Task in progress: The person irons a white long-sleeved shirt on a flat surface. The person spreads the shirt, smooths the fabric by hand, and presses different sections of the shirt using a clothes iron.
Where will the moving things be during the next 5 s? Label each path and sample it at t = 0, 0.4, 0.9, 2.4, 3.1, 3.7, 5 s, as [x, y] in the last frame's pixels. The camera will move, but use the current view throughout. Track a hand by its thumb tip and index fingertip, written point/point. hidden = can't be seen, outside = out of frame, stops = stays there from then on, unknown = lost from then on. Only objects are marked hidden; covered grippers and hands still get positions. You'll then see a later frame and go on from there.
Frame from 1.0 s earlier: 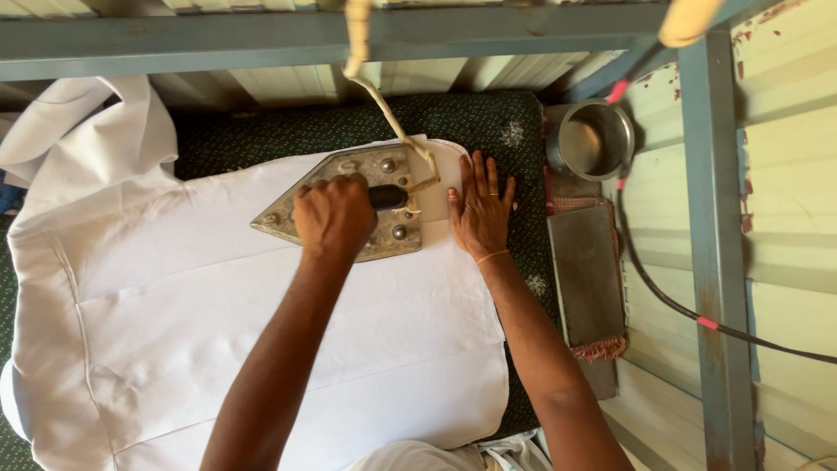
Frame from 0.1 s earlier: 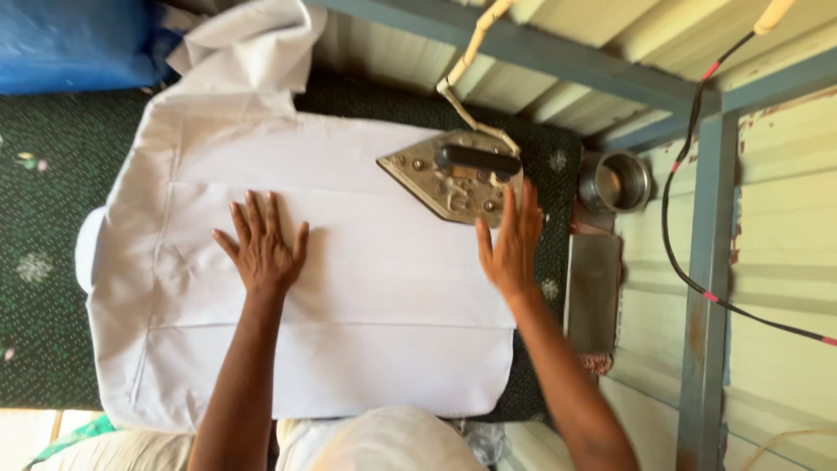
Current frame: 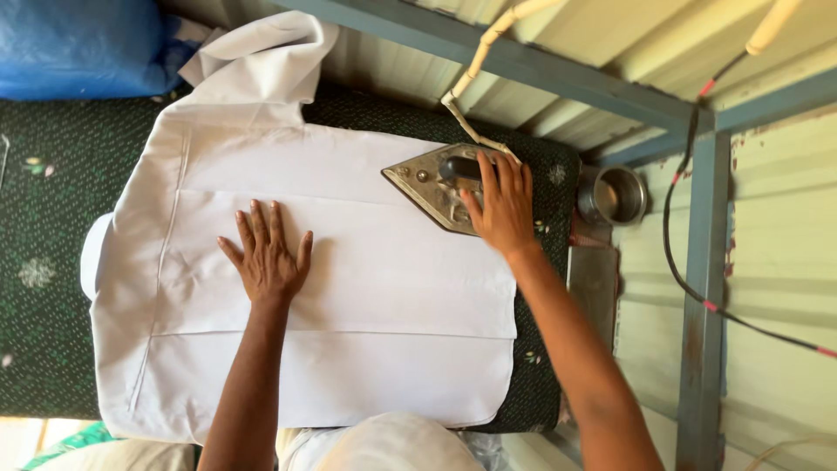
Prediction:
metal clothes iron with black handle: [458, 186] [445, 197] [437, 270] [506, 242] [504, 299] [519, 332] [509, 390]
left hand: [310, 233]/[271, 201] [313, 237]/[271, 208] [308, 239]/[266, 208] [275, 335]/[226, 319] [445, 432]/[449, 419] [230, 345]/[157, 331] [349, 354]/[326, 333]
right hand: [465, 194]/[488, 160] [446, 161]/[457, 172] [447, 241]/[446, 262] [514, 335]/[537, 313] [520, 284]/[525, 272] [452, 393]/[470, 365] [513, 368]/[512, 369]

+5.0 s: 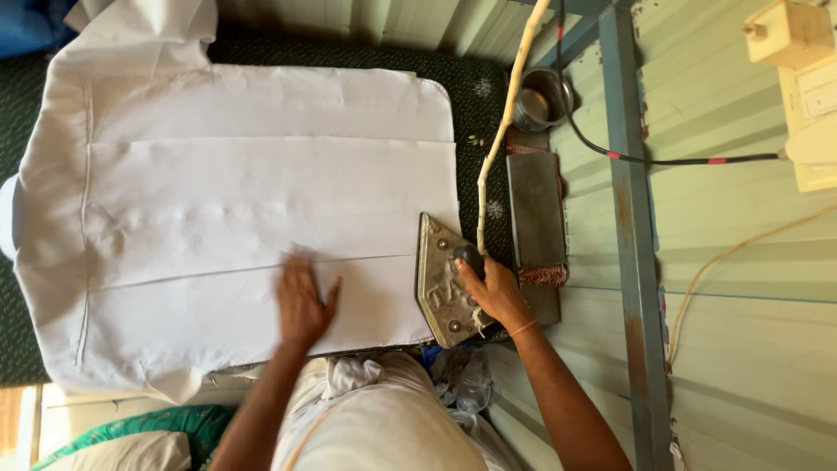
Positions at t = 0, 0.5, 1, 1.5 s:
metal clothes iron with black handle: [456, 281] [417, 273] [276, 234] [202, 152]
left hand: [296, 283]/[272, 269] [251, 242]/[201, 224] [165, 248]/[112, 227] [164, 249]/[113, 227]
right hand: [459, 261]/[463, 267] [408, 270]/[420, 261] [275, 233]/[301, 228] [199, 112]/[232, 141]

